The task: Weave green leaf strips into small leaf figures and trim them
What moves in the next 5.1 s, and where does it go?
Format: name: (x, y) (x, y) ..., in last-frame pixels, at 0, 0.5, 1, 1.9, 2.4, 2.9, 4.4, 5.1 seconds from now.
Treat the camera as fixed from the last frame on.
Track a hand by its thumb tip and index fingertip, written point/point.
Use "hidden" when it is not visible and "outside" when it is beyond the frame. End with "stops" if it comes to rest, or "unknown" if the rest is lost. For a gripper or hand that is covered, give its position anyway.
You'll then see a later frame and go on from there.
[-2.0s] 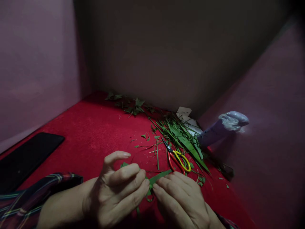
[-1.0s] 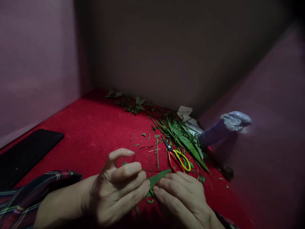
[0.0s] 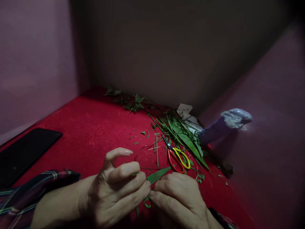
small woven green leaf figure: (147, 197) (147, 194) (148, 196) (147, 199) (147, 191) (148, 182) (149, 182) (146, 187)
left hand: (141, 193)/(150, 188) (138, 193)/(150, 190) (139, 195)/(151, 191) (142, 203)/(155, 195) (140, 192)/(148, 186) (139, 183)/(147, 179) (138, 181)/(146, 180) (142, 179)/(146, 184)
right hand: (157, 197)/(151, 197) (164, 202)/(152, 196) (162, 199)/(153, 193) (157, 198)/(153, 202) (156, 196)/(151, 192) (163, 185)/(157, 187) (160, 190)/(153, 196) (151, 185)/(145, 181)

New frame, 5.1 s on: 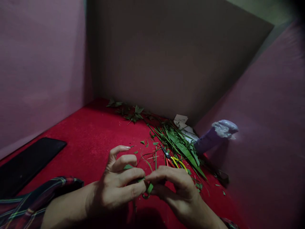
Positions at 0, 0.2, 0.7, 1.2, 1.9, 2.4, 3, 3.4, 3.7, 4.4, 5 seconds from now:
small woven green leaf figure: (148, 189) (149, 191) (147, 187) (147, 187) (147, 188) (149, 187) (149, 188) (150, 188) (150, 187) (147, 180) (150, 185)
left hand: (145, 181)/(148, 187) (144, 179)/(150, 185) (139, 175)/(146, 182) (140, 178)/(148, 184) (141, 177)/(149, 181) (143, 178)/(150, 183) (142, 178)/(150, 183) (143, 177)/(150, 182) (143, 175)/(150, 180) (141, 171)/(148, 176) (143, 178)/(150, 181)
right hand: (152, 187)/(147, 183) (155, 185)/(149, 187) (155, 194)/(147, 188) (160, 198)/(152, 194) (159, 194)/(151, 189) (156, 193)/(160, 196) (154, 200)/(152, 194) (158, 192)/(158, 183) (158, 195)/(156, 189) (160, 201)/(158, 204) (159, 189)/(152, 186)

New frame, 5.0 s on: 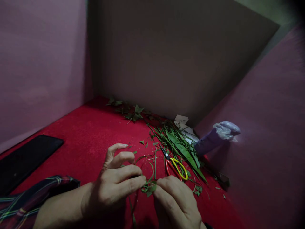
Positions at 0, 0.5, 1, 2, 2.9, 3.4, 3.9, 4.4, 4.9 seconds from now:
small woven green leaf figure: (148, 188) (147, 190) (147, 188) (145, 183) (144, 177) (148, 185) (147, 186) stops
left hand: (141, 180)/(148, 183) (141, 181)/(149, 185) (143, 179)/(148, 183) (138, 173)/(146, 180) (137, 169)/(144, 174) (140, 176)/(147, 181) (140, 181)/(147, 185) (139, 178)/(147, 184) (141, 178)/(146, 183)
right hand: (157, 192)/(150, 188) (159, 188)/(151, 185) (158, 186)/(150, 186) (162, 185)/(158, 180) (157, 187)/(153, 190) (155, 185)/(155, 174) (154, 186)/(149, 179) (155, 189)/(148, 186) (150, 191)/(147, 187)

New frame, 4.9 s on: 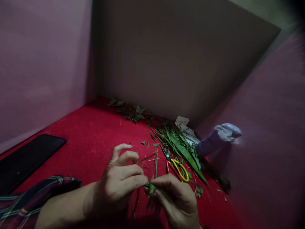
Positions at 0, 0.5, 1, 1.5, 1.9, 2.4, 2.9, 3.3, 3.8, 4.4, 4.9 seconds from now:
small woven green leaf figure: (149, 188) (150, 186) (149, 187) (150, 186) (149, 185) (148, 188) (148, 188) (147, 185) (150, 182) (145, 169) (146, 185)
left hand: (143, 178)/(149, 183) (142, 179)/(148, 185) (141, 178)/(149, 185) (141, 178)/(148, 185) (140, 176)/(148, 182) (142, 179)/(147, 183) (141, 182)/(148, 185) (145, 188)/(152, 191) (138, 179)/(148, 186) (146, 171)/(145, 168) (141, 184)/(147, 197)
right hand: (152, 192)/(149, 188) (152, 191)/(153, 193) (157, 194)/(152, 191) (157, 190)/(154, 192) (156, 195)/(150, 192) (154, 196)/(148, 191) (151, 193)/(150, 192) (152, 193)/(150, 188) (144, 200)/(149, 190) (154, 183)/(152, 186) (161, 187)/(157, 179)

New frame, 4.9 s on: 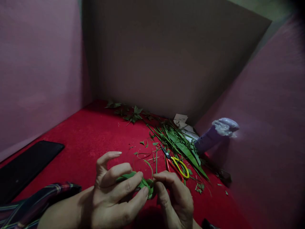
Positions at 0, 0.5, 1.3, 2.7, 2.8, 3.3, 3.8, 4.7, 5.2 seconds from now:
small woven green leaf figure: (144, 184) (144, 190) (147, 192) (145, 175) (145, 175) (144, 171) (143, 170) (148, 193) (148, 195)
left hand: (139, 184)/(145, 196) (139, 190)/(148, 205) (132, 201)/(148, 201) (149, 179)/(145, 177) (149, 178)/(145, 177) (148, 174)/(143, 174) (147, 172)/(144, 173) (131, 208)/(152, 200) (131, 215)/(155, 200)
right hand: (159, 185)/(155, 178) (156, 197)/(152, 189) (153, 195)/(148, 195) (151, 183)/(151, 186) (154, 182)/(151, 187) (155, 184)/(156, 192) (157, 180)/(156, 186) (158, 199)/(151, 194) (165, 216)/(151, 205)

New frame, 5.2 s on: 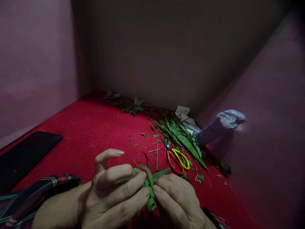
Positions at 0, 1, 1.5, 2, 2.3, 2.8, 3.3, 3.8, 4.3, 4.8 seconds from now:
small woven green leaf figure: (149, 189) (149, 177) (145, 168) (145, 169) (147, 173) (148, 175) (147, 175) (146, 176) (146, 175) (146, 172)
left hand: (131, 210)/(157, 195) (151, 178)/(151, 181) (151, 171)/(145, 171) (152, 172)/(147, 173) (150, 176)/(151, 180) (148, 176)/(152, 180) (149, 178)/(148, 182) (148, 179)/(147, 184) (147, 178)/(150, 180) (148, 178)/(148, 178)
right hand: (166, 210)/(152, 198) (158, 179)/(152, 182) (152, 174)/(154, 182) (152, 172)/(149, 169) (154, 172)/(151, 175) (152, 174)/(150, 178) (152, 175)/(149, 180) (150, 176)/(149, 183) (151, 174)/(151, 181) (150, 172)/(150, 175)

